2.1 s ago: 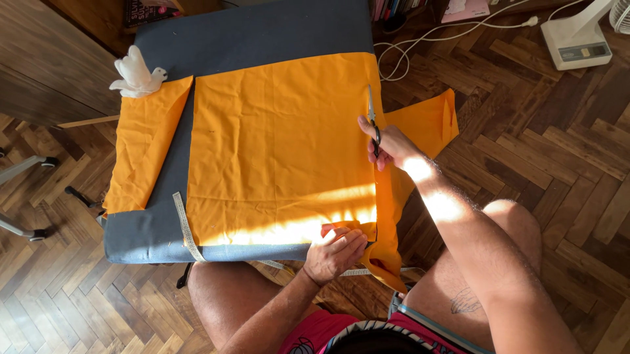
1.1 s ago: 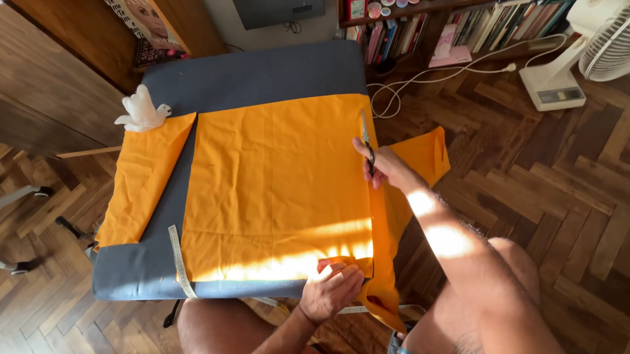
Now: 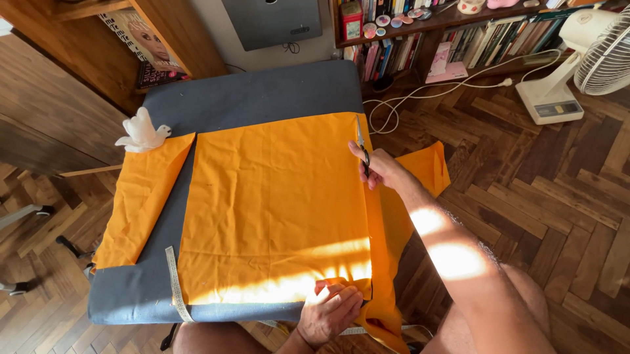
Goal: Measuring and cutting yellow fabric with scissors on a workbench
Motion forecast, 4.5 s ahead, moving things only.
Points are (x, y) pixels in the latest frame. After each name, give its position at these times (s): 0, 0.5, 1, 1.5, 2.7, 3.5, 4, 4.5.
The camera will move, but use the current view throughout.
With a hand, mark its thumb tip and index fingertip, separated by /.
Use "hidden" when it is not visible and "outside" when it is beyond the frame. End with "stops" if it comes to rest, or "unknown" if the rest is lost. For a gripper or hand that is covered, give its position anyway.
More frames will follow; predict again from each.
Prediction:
black-handled scissors: (362, 148) (360, 144) (359, 135) (434, 200) (343, 246) (316, 256) (306, 264) (305, 266)
white and yellow measuring tape: (176, 287) (176, 287) (176, 287) (176, 287) (176, 287) (176, 287) (166, 299) (178, 349)
small tapered yellow fabric scrap: (143, 197) (143, 197) (143, 197) (143, 197) (143, 197) (127, 226) (132, 236) (132, 236)
left hand: (357, 304)/(361, 297) (358, 305)/(360, 297) (358, 303)/(359, 296) (352, 308)/(353, 294) (152, 289)/(135, 284) (158, 259)/(157, 249) (165, 300)/(147, 302) (184, 340)/(189, 348)
right hand: (349, 141)/(362, 172) (347, 134)/(359, 165) (347, 129)/(359, 155) (397, 224)/(401, 229) (348, 287)/(353, 293) (320, 288)/(330, 282) (304, 311)/(320, 302) (291, 353)/(291, 330)

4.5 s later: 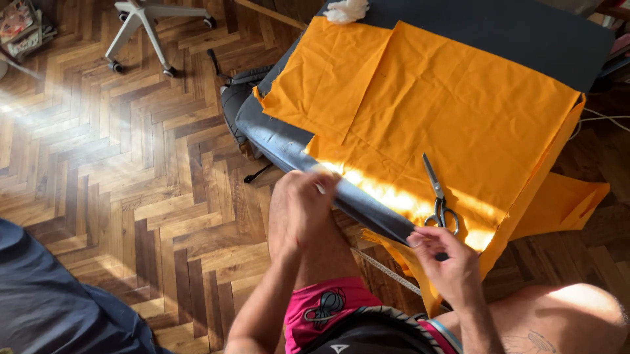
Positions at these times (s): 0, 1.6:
white and yellow measuring tape: (323, 185) (336, 111)
left hand: (341, 181)/(339, 189) (365, 34)/(362, 26)
right hand: (410, 248)/(415, 233) (310, 173)/(300, 177)

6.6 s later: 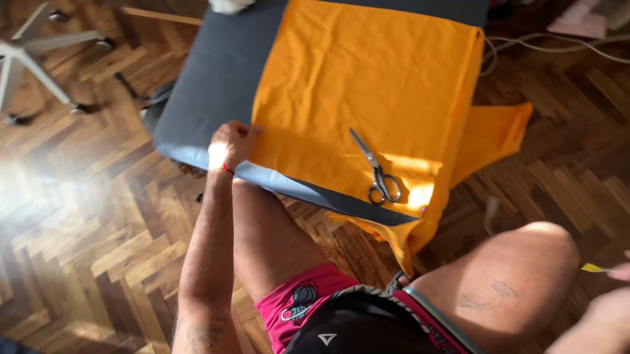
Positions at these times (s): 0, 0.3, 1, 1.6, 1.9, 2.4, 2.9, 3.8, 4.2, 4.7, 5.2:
white and yellow measuring tape: (596, 268) (566, 254) (500, 223) (450, 223) (449, 227) (447, 234) (445, 241) (473, 227) (493, 224) (412, 216) (413, 180)
left hand: (255, 125)/(248, 136) (232, 140)/(233, 138) (187, 131)/(194, 137) (266, 35)/(269, 35) outside outside/(236, 7) (237, 64)/(222, 41) (367, 175)/(366, 168) (366, 209)/(365, 186) (352, 211)/(363, 199) (177, 116)/(176, 112)
right hand: (618, 252)/(591, 256) (540, 200)/(519, 210) (481, 193)/(494, 184) (423, 198)/(442, 173) (408, 197)/(412, 183) (401, 201)/(407, 187) (417, 213)/(429, 200) (416, 205)/(419, 201) (461, 203)/(459, 194) (372, 202)/(376, 204) (374, 178)/(390, 158)

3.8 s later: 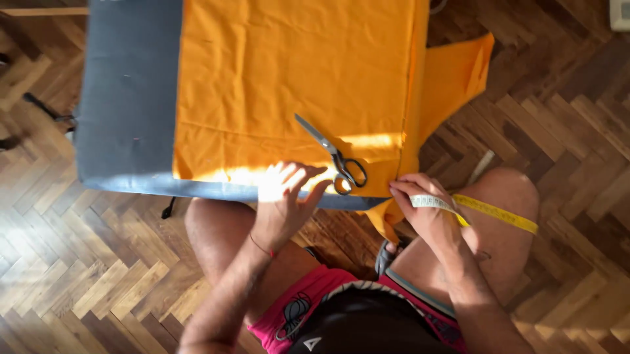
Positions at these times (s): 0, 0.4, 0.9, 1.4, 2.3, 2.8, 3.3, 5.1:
black-handled scissors: (334, 153) (334, 153) (334, 153) (334, 153) (290, 167) (108, 89) (110, 97) (110, 97)
white and yellow measuring tape: (455, 205) (475, 203) (387, 217) (383, 169) (367, 204) (440, 210) (515, 215) (440, 177)
left hand: (330, 180)/(327, 173) (338, 213)/(332, 188) (320, 230)/(329, 215) (97, 153)/(93, 150) (277, 191)/(283, 180) (109, 90)/(111, 95) (193, 154)/(166, 153) unknown
right hand: (392, 191)/(394, 187) (438, 185)/(434, 175) (342, 208)/(347, 209) (341, 173)/(353, 148) (334, 211)/(340, 200) unknown

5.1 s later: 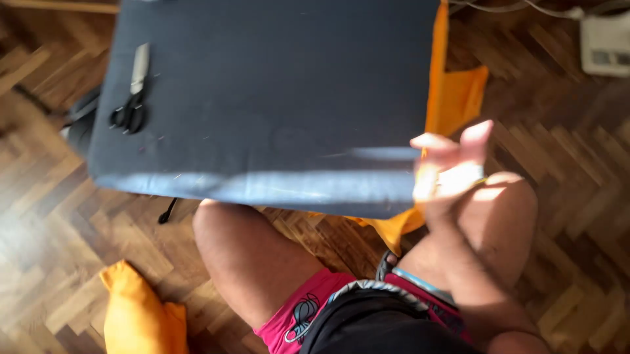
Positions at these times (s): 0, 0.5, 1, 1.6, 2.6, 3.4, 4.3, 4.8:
white and yellow measuring tape: (471, 179) outside (509, 248) (498, 226) (485, 246) (456, 251) (431, 169) (394, 205)
L-shaped yellow fabric remnant: (445, 108) (445, 108) (433, 157) (388, 170) (338, 118) (329, 133) (346, 132) (362, 138)
right hand: (478, 129)/(435, 130) outside (421, 185)/(442, 167) (518, 102)/(512, 106) (424, 196)/(433, 173) (399, 216)/(398, 209) (395, 178)/(407, 157) (381, 185)/(395, 165)

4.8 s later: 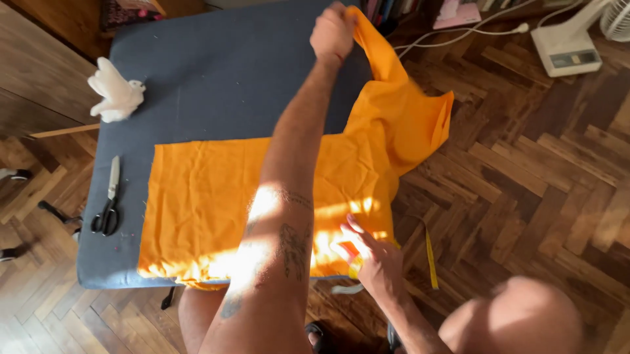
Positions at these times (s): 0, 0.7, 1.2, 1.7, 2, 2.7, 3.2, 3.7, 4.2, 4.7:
white and yellow measuring tape: (356, 266) (359, 270) (358, 269) (392, 257) (383, 274) (374, 285) (343, 305) (315, 260) (343, 266) (349, 276)
L-shaped yellow fabric remnant: (325, 197) (311, 205) (313, 203) (289, 210) (289, 210) (285, 204) (245, 237) (245, 237) (253, 218) (272, 207)
left hand: (353, 16)/(345, 18) (337, 19)/(300, 4) (371, 29)/(363, 25) (324, 150)/(304, 123) (219, 234)/(183, 208) (151, 282)/(139, 283) outside/(288, 338) (173, 325)/(164, 328) (162, 288)/(165, 290) (135, 301)/(116, 312)
right hand: (341, 247)/(347, 225) (339, 249)/(348, 229) (344, 248)/(348, 225) (377, 224)/(380, 208) (392, 270)/(380, 248) (370, 288)/(377, 281) (350, 303)/(342, 290) (372, 281)/(385, 275) (365, 258)/(384, 259) (361, 271)/(389, 275)

